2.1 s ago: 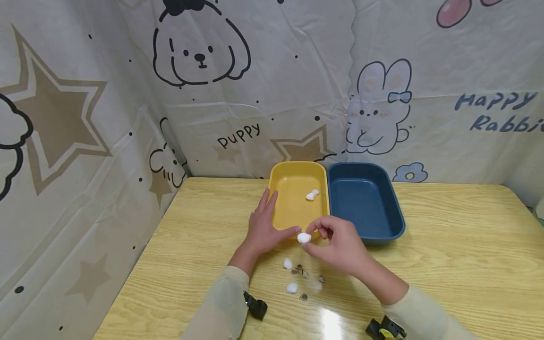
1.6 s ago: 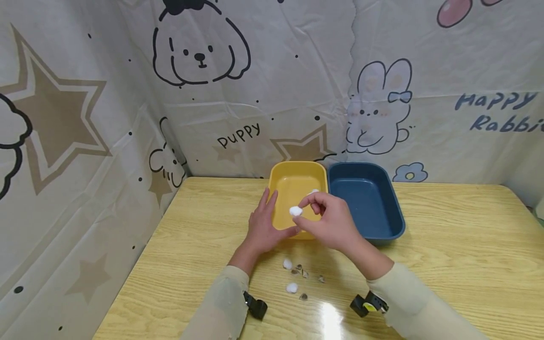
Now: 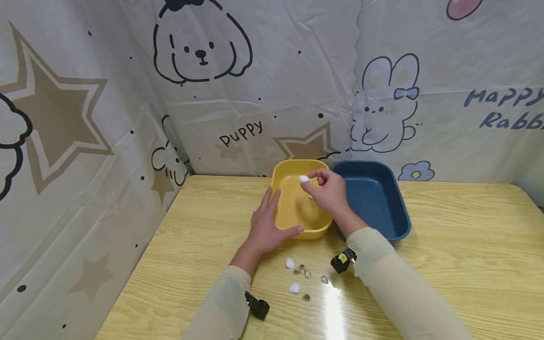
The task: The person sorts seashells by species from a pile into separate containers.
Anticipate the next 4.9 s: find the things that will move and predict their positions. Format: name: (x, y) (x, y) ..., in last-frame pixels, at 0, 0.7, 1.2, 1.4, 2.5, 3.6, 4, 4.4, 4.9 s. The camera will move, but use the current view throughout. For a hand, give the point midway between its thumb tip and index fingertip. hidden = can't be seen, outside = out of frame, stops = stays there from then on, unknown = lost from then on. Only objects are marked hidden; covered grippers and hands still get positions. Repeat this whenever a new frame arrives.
right hand: (304, 180) (304, 183) (305, 180) (306, 179) (305, 221) (291, 257) (290, 259) (288, 261) (288, 263)

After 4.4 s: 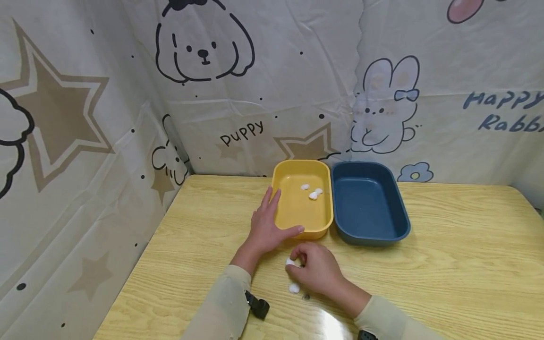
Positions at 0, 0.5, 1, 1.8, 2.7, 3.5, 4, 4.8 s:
white seashell: (290, 263) (289, 264) (290, 265) (293, 265) (296, 242) (297, 208) (299, 191) (304, 176)
right hand: (288, 261) (288, 263) (289, 265) (291, 264) (295, 243) (296, 209) (300, 194) (304, 179)

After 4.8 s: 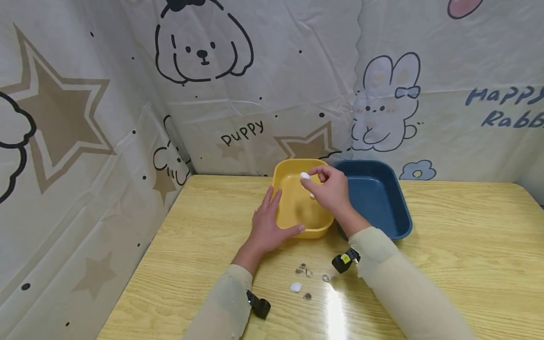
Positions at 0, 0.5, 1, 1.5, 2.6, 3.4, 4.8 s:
white seashell: (304, 176) (304, 179) (304, 180) hidden hidden hidden (321, 200)
right hand: (304, 178) (304, 180) (303, 182) (303, 182) (306, 184) (305, 209) (304, 251)

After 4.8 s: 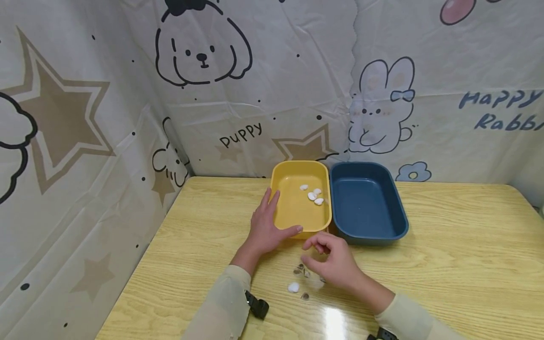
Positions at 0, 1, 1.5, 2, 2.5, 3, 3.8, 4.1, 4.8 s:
white seashell: (293, 287) (293, 287) (290, 288) (289, 287) (289, 285) (292, 285) (293, 275) (294, 270) (296, 259)
right hand: (302, 252) (300, 272) (293, 279) (290, 283) (289, 284) (292, 283) (294, 274) (295, 269) (296, 259)

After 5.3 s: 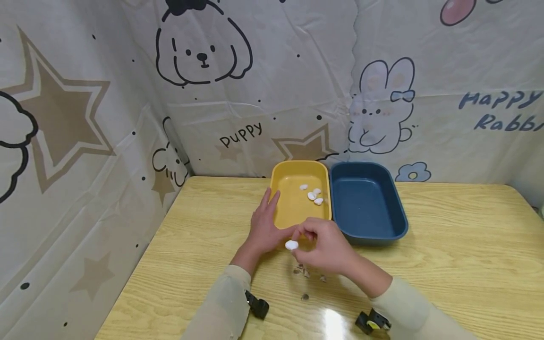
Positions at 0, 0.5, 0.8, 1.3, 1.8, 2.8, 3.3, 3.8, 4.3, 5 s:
white seashell: (292, 245) (292, 228) (292, 219) (294, 203) (297, 191) (297, 192) (306, 209) stops
right hand: (293, 245) (293, 228) (293, 220) (294, 204) (298, 193) (298, 193) (300, 189) (311, 186) (316, 208) (323, 240)

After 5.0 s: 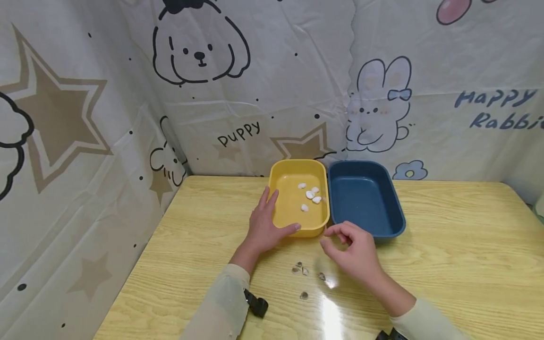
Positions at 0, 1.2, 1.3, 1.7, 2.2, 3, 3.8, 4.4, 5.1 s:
small brownish seashell: (321, 276) (321, 276) (321, 276) (322, 275) (324, 273) (327, 258) (332, 230) (336, 199) (338, 179)
right hand: (322, 238) (319, 273) (319, 273) (321, 274) (322, 270) (326, 257) (332, 230) (335, 200) (338, 181)

